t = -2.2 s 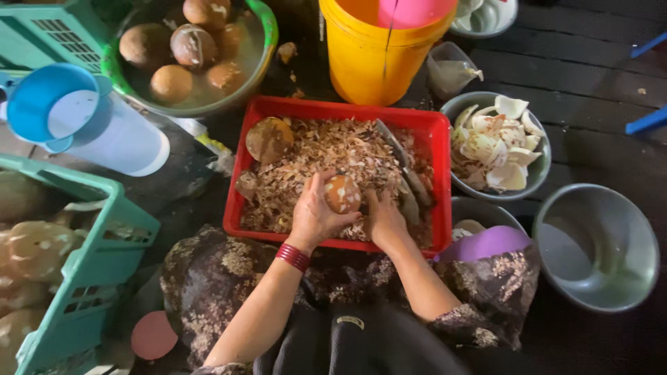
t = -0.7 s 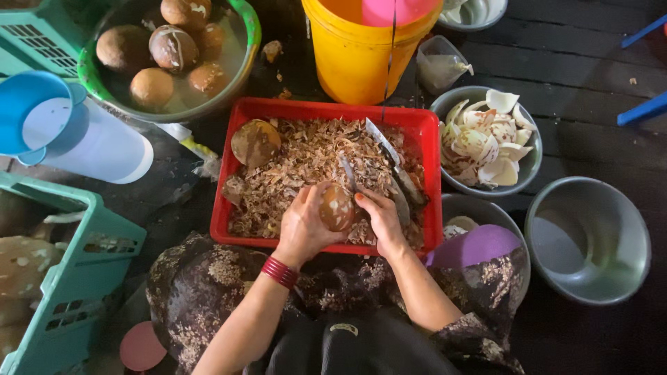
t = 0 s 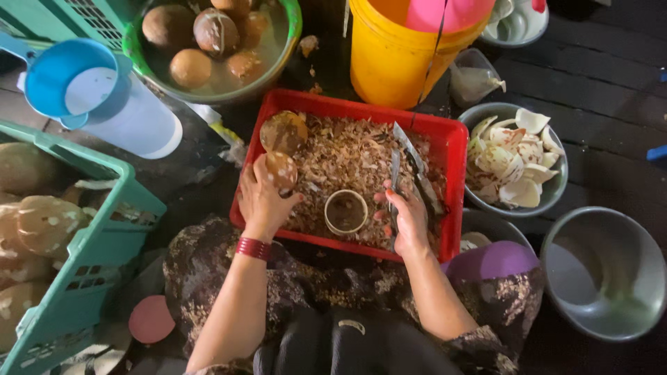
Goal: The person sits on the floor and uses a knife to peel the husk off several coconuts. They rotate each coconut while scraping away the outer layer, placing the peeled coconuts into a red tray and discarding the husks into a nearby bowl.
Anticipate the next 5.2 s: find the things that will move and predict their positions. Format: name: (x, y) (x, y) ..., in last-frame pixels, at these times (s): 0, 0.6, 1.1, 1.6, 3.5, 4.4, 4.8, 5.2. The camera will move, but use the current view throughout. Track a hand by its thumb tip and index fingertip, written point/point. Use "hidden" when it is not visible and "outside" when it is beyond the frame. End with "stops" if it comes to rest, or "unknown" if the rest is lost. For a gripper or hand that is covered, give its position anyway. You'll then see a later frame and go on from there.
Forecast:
pinkish-tan coconut with white patches: hidden hidden hidden hidden (28, 224) (319, 185) (348, 207) (358, 216)
slim dark-handled peeler: (395, 177) (398, 180) (397, 175) (393, 179) (421, 192) (386, 171) (376, 172) (382, 182)
brown mottled coconut half: hidden hidden (45, 218) (55, 215) (213, 210) stops
left hand: (301, 197)/(262, 152) (257, 159)/(224, 125) (172, 202)/(159, 189) (41, 198)/outside (24, 157)/outside (323, 222)/(308, 150) (363, 242)/(332, 180) (129, 9)/outside
right hand: (390, 189)/(386, 182) (390, 195)/(388, 184) (391, 193)/(389, 185) (388, 193)/(386, 185) (412, 208)/(409, 193) (387, 195)/(379, 184) (382, 194)/(369, 185) (386, 202)/(377, 198)

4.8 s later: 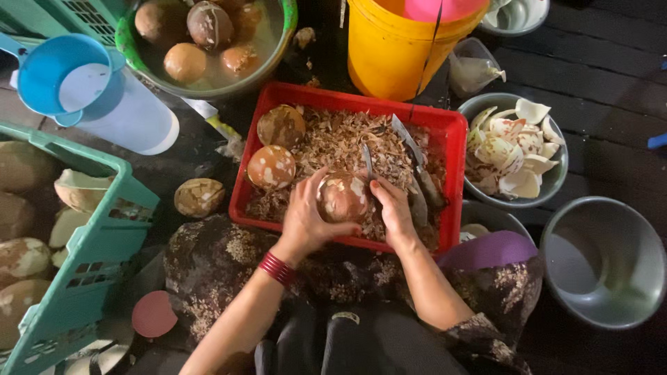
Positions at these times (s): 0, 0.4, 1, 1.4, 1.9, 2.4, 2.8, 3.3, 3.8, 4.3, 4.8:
slim dark-handled peeler: (368, 162) (375, 173) (377, 169) (374, 166) (376, 166) (378, 162) (380, 163) (377, 165) (383, 170) (381, 169) (378, 166)
left hand: (354, 230)/(323, 170) (123, 8)/outside (362, 233)/(343, 167) (357, 232)/(332, 171) (354, 230)/(336, 170) (368, 228)/(337, 169) (365, 231)/(347, 173) (359, 218)/(348, 172) (203, 138)/(156, 120) (102, 111)/(71, 115) (90, 201)/(89, 210)
right hand: (373, 184)/(362, 176) (379, 193)/(371, 189) (380, 188)/(371, 178) (378, 189)/(367, 181) (380, 188)/(371, 183) (382, 180)/(376, 171) (386, 181)/(378, 177) (385, 185)/(378, 180) (389, 188)/(383, 186) (386, 189)/(380, 187) (386, 185)/(383, 182)

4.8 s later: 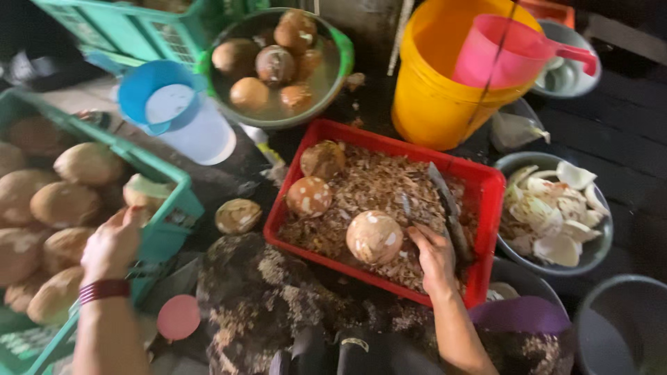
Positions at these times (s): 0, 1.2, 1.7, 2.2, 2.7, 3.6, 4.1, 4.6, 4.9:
pinkish-tan coconut with white patches: (374, 237) (374, 237) (385, 233) (369, 222) (368, 154) stops
pale tan oval coconut: hidden hidden hidden hidden (99, 248) (221, 214) (368, 231) (378, 233) (376, 234)
slim dark-handled peeler: (405, 207) (420, 208) (414, 205) (415, 211) (415, 216) (408, 216) (398, 208) (361, 235) (372, 231)
left hand: (133, 208)/(129, 215) (242, 192)/(225, 181) (387, 258)/(382, 207) (386, 240)/(365, 192) (355, 195)/(347, 160) (211, 213)/(216, 197) (376, 256)/(353, 199) (366, 235)/(381, 208) (395, 258)/(380, 213)
right hand: (411, 227)/(408, 223) (422, 228)/(419, 223) (412, 223)/(406, 216) (415, 223)/(409, 216) (418, 224)/(412, 218) (411, 229)/(400, 219) (403, 228)/(394, 218) (380, 237)/(380, 230) (383, 229)/(382, 220)

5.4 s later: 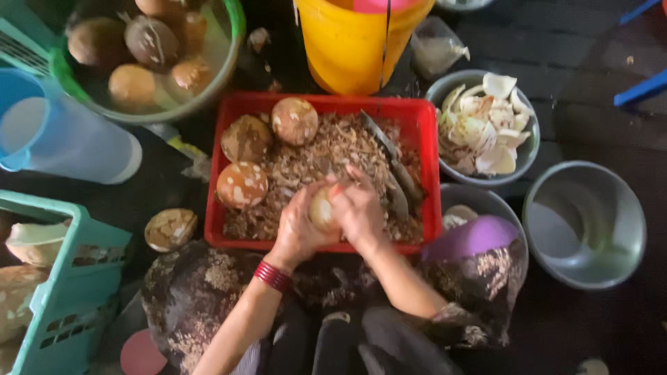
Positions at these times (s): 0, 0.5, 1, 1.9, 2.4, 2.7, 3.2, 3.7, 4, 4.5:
pale tan oval coconut: (324, 209) (330, 208) (324, 204) (327, 198) (326, 196) (326, 202) (329, 200) (317, 199) stops
slim dark-handled peeler: (323, 189) (338, 179) (323, 174) hidden hidden hidden hidden hidden hidden hidden
pointed steel knife: (381, 140) (381, 140) (381, 143) (325, 199) (329, 194) (330, 192) (332, 188) (334, 184) (338, 197) (328, 190)
left hand: (343, 234)/(324, 187) (334, 231)/(329, 182) (343, 233)/(319, 183) (343, 222)/(318, 177) (344, 223)/(320, 179) (343, 220)/(323, 181) (335, 220)/(329, 184) (339, 219)/(316, 177) (339, 227)/(310, 177) (337, 216)/(307, 175)
right hand: (334, 195)/(329, 184) (350, 187)/(351, 182) (382, 169)/(400, 153) (324, 216)/(346, 175) (325, 209)/(347, 179) (332, 179)/(337, 179) (345, 170)/(334, 175) (330, 199)/(342, 184) (332, 205)/(349, 176) (322, 201)/(339, 172)

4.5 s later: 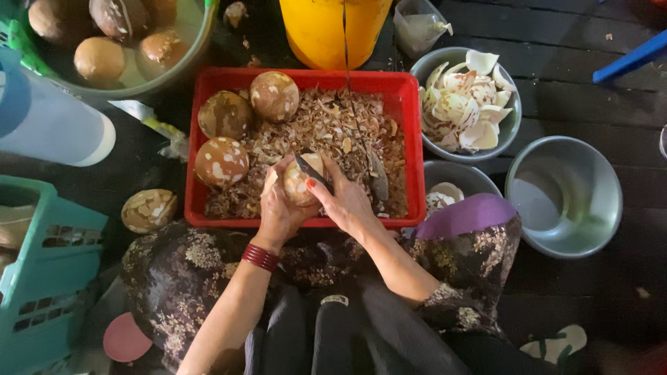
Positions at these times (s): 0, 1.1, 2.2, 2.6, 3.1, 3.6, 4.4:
pointed steel knife: (315, 174) (316, 166) (343, 179) (312, 174) (311, 188) (314, 189) (323, 169)
right hand: (309, 185)/(326, 155) (311, 182)/(329, 156) (345, 156)/(345, 150) (313, 192)/(336, 162) (316, 204)/(341, 163) (319, 195)/(341, 159) (329, 180)/(329, 165)

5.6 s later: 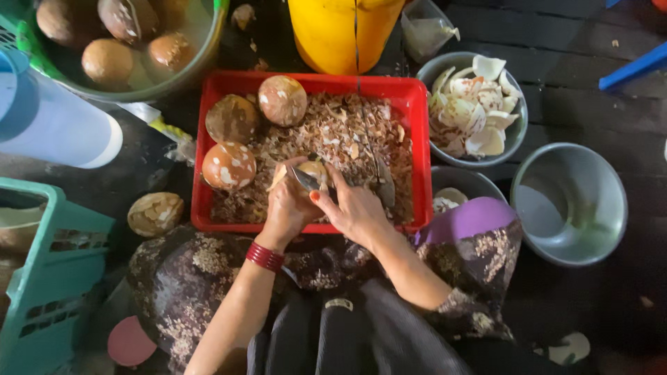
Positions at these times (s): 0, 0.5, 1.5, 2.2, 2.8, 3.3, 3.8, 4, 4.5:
pointed steel knife: (307, 180) (311, 182) (317, 185) (320, 148) (319, 184) (323, 182) (322, 187) (319, 172) (317, 184)
left hand: (306, 198)/(306, 161) (322, 194)/(309, 150) (331, 206)/(300, 157) (340, 202)/(310, 163) (334, 205)/(305, 158) (336, 206)/(308, 161) (337, 203)/(309, 158) (336, 200)/(308, 158) (335, 207)/(307, 160)
right hand: (314, 196)/(332, 162) (335, 162)/(323, 170) (322, 203)/(340, 161) (328, 163)/(341, 155) (322, 199)/(341, 156) (329, 188)/(343, 167) (329, 194)/(341, 157) (329, 182)/(339, 165) (326, 201)/(343, 166)

